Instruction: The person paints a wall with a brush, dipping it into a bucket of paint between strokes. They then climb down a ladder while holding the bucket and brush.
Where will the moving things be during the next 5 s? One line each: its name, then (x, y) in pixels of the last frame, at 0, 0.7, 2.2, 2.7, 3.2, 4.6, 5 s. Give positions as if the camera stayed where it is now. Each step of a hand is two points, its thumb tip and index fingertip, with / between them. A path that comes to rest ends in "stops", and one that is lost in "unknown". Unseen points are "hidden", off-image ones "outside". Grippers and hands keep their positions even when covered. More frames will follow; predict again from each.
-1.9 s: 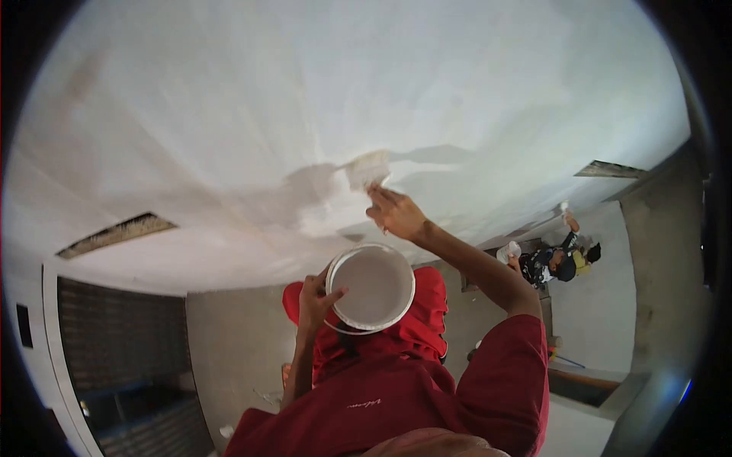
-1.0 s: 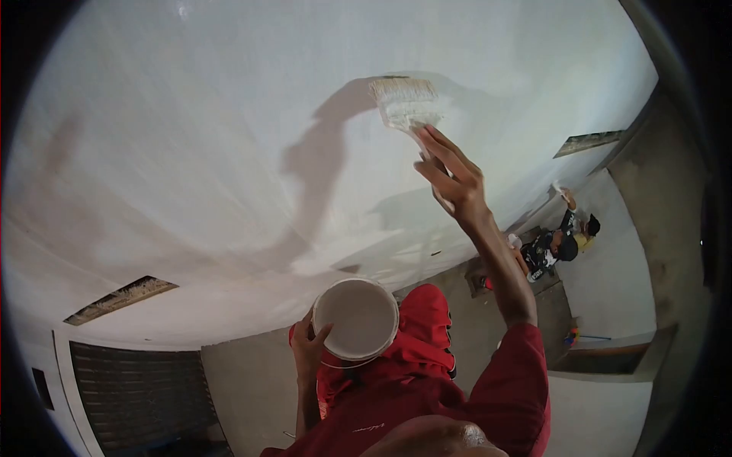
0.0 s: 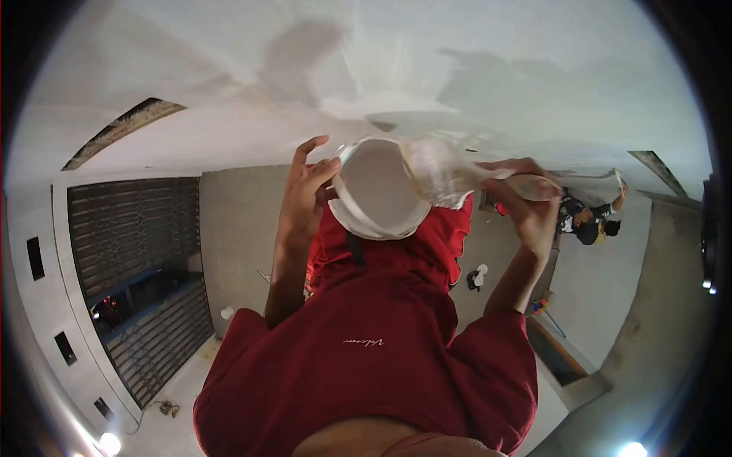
white plastic paint bucket: (381, 189) (384, 194) (450, 150) (442, 151) (439, 165) (428, 182) (430, 196)
wide paintbrush with red-tipped handle: (460, 175) (397, 179) (450, 154) (449, 162) hidden hidden hidden
dark stepladder: hidden hidden (401, 213) (404, 203) (391, 208) (367, 190) (377, 202)
left hand: (333, 166)/(325, 146) (382, 149)/(385, 127) (415, 169)/(405, 178) (410, 167)/(404, 171) (398, 166)/(392, 162) (379, 187)/(375, 183) (403, 199)/(399, 196)
right hand: (487, 177)/(491, 173) (412, 188)/(409, 192) (459, 156)/(452, 165) (426, 166)/(421, 182) (420, 179)/(412, 190) (412, 174)/(406, 184) (413, 186)/(409, 198)

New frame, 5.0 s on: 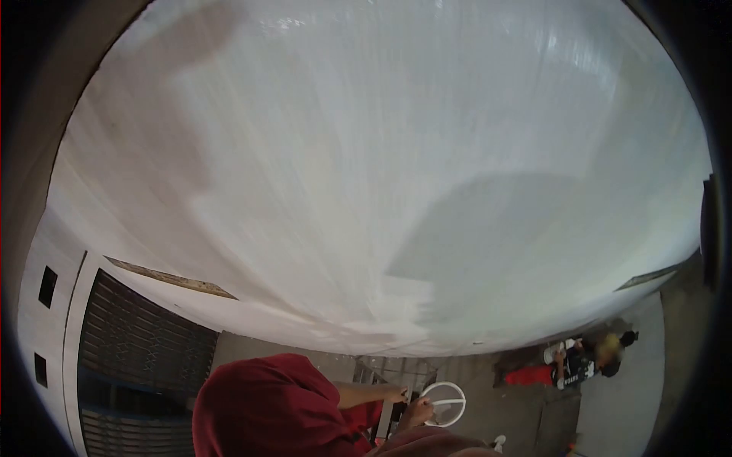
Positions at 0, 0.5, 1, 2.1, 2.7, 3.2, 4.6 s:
dark stepladder: (396, 411) (406, 409) (416, 408) (416, 405) (420, 401) (423, 398) (401, 420)
left hand: (419, 409)/(416, 405) (407, 398)/(402, 393) (415, 398)/(409, 394) (415, 393)/(408, 392) (405, 377)/(401, 377) (393, 367)/(393, 365) (410, 391)/(420, 382)
right hand: (428, 398)/(424, 407) (432, 400)/(427, 408) (433, 408)/(427, 417) (438, 402)/(433, 411) (446, 354)/(445, 362) (452, 324)/(454, 331) (430, 384)/(431, 387)

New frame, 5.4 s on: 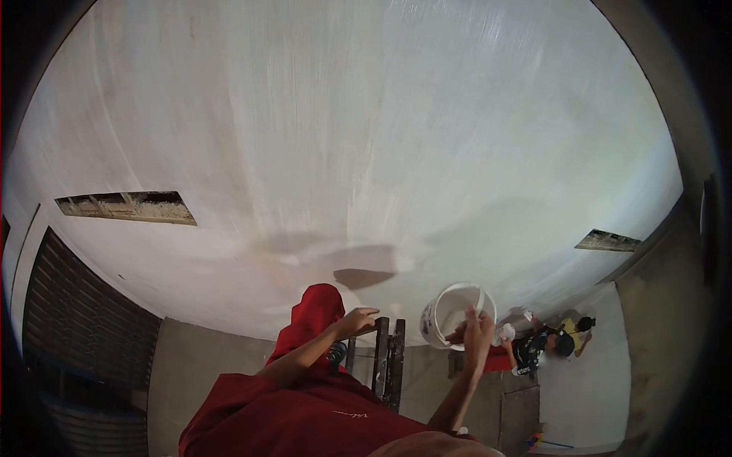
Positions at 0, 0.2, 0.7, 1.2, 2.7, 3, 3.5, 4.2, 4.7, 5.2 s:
white plastic paint bucket: (457, 316) (467, 301) (404, 325) (410, 320) (405, 327) (406, 325) (371, 273) (335, 243) (331, 238) (328, 238)
wide paintbrush with red-tipped handle: (460, 324) (469, 315) (411, 332) (434, 327) (407, 325) (414, 322) (408, 268) (380, 244) (372, 247) (368, 243)
left hand: (375, 325)/(382, 312) (391, 299)/(396, 293) (358, 304)/(379, 308) (360, 285)/(382, 288) (387, 306)/(385, 297) (380, 301)/(386, 277) (325, 260)/(315, 237) (298, 227)/(278, 211) (294, 221)/(276, 204) (291, 217)/(272, 203)
right hand: (473, 309)/(464, 317) (510, 292)/(497, 292) (437, 299)/(427, 298) (368, 313)/(371, 312) (400, 336)/(404, 330) (402, 327)/(408, 324) (427, 277)/(428, 268) (395, 254)/(395, 245) (386, 262)/(386, 256) (379, 265)/(382, 261)

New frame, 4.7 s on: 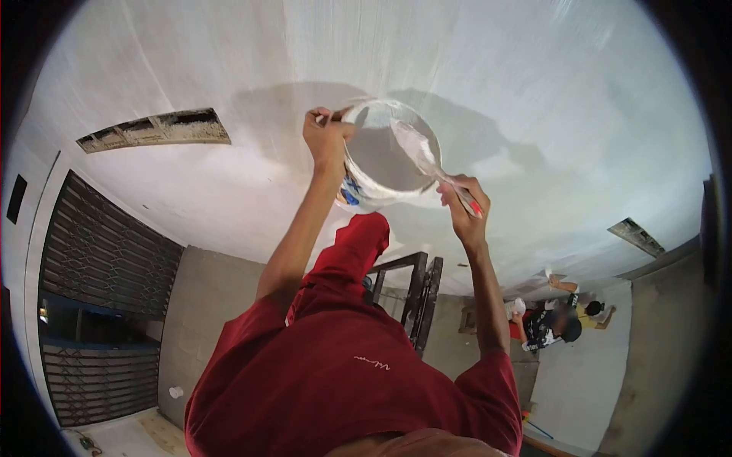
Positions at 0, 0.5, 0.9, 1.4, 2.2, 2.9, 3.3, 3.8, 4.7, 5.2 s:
white plastic paint bucket: (388, 152) (384, 152) (382, 153) (388, 157) (396, 165) (400, 170) (400, 176) (406, 180) (405, 185) (414, 190)
wide paintbrush with red-tipped handle: (432, 167) (429, 161) (426, 161) (424, 170) (431, 184) (436, 189) (433, 196) (434, 198) (446, 199) (446, 210)
left hand: (350, 128)/(330, 110) (345, 125)/(325, 111) (344, 124)/(324, 110) (349, 127)/(330, 111) (358, 135)/(341, 118) (365, 138)/(350, 122) (367, 141)/(353, 125) (372, 146)/(360, 128) (377, 154)/(366, 134) (379, 156)/(371, 136)
right hand: (445, 185)/(445, 178) (438, 186)/(442, 182) (435, 185)/(437, 180) (434, 192)/(438, 188) (438, 203)/(442, 200) (444, 210)/(448, 209) (439, 221)/(446, 221) (442, 223)/(447, 219) (461, 224)/(462, 221) (457, 237)/(455, 234)

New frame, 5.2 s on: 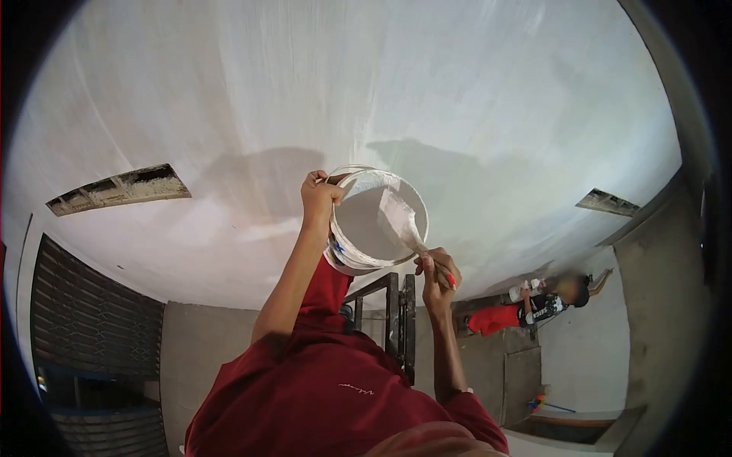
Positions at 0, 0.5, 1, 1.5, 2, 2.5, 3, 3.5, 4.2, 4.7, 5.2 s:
white plastic paint bucket: (377, 219) (379, 222) (373, 226) (386, 243) (403, 265) (407, 266) (406, 267) (408, 273) (410, 271) (405, 271) (400, 273)
wide paintbrush with red-tipped handle: (412, 234) (416, 239) (406, 247) (430, 246) (443, 261) (431, 276) (441, 283) (444, 276) (441, 280) (447, 269) (474, 236)
left hand: (338, 192)/(327, 174) (344, 197)/(332, 178) (342, 201)/(330, 182) (354, 215)/(346, 196) (369, 235)/(363, 217) (375, 239)/(369, 217) (374, 247)/(377, 208) (378, 255)/(371, 215) (378, 252)/(376, 213) (379, 250)/(374, 217) (365, 252)/(363, 222)
right hand: (428, 258)/(425, 255) (424, 270)/(424, 266) (421, 268)/(420, 264) (474, 260)/(457, 257) (482, 272)/(470, 271) (457, 295)/(450, 290) (467, 300)/(464, 297) (484, 290)/(466, 289) (475, 287)/(463, 285) (480, 276)/(469, 275) (504, 241)/(494, 242)

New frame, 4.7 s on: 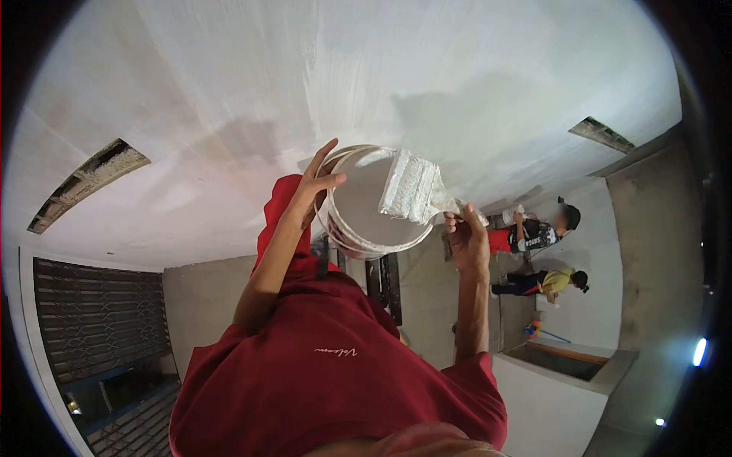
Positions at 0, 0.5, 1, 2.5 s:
white plastic paint bucket: (379, 201) (374, 203) (304, 181) (160, 200)
wide paintbrush with red-tipped handle: (429, 195) (459, 157) hidden hidden
left hand: (345, 179)/(337, 141) (331, 183)/(326, 149) (247, 185)/(241, 146) (129, 239)/(118, 213)
right hand: (469, 204)/(455, 202) (495, 162)/(484, 164) unknown

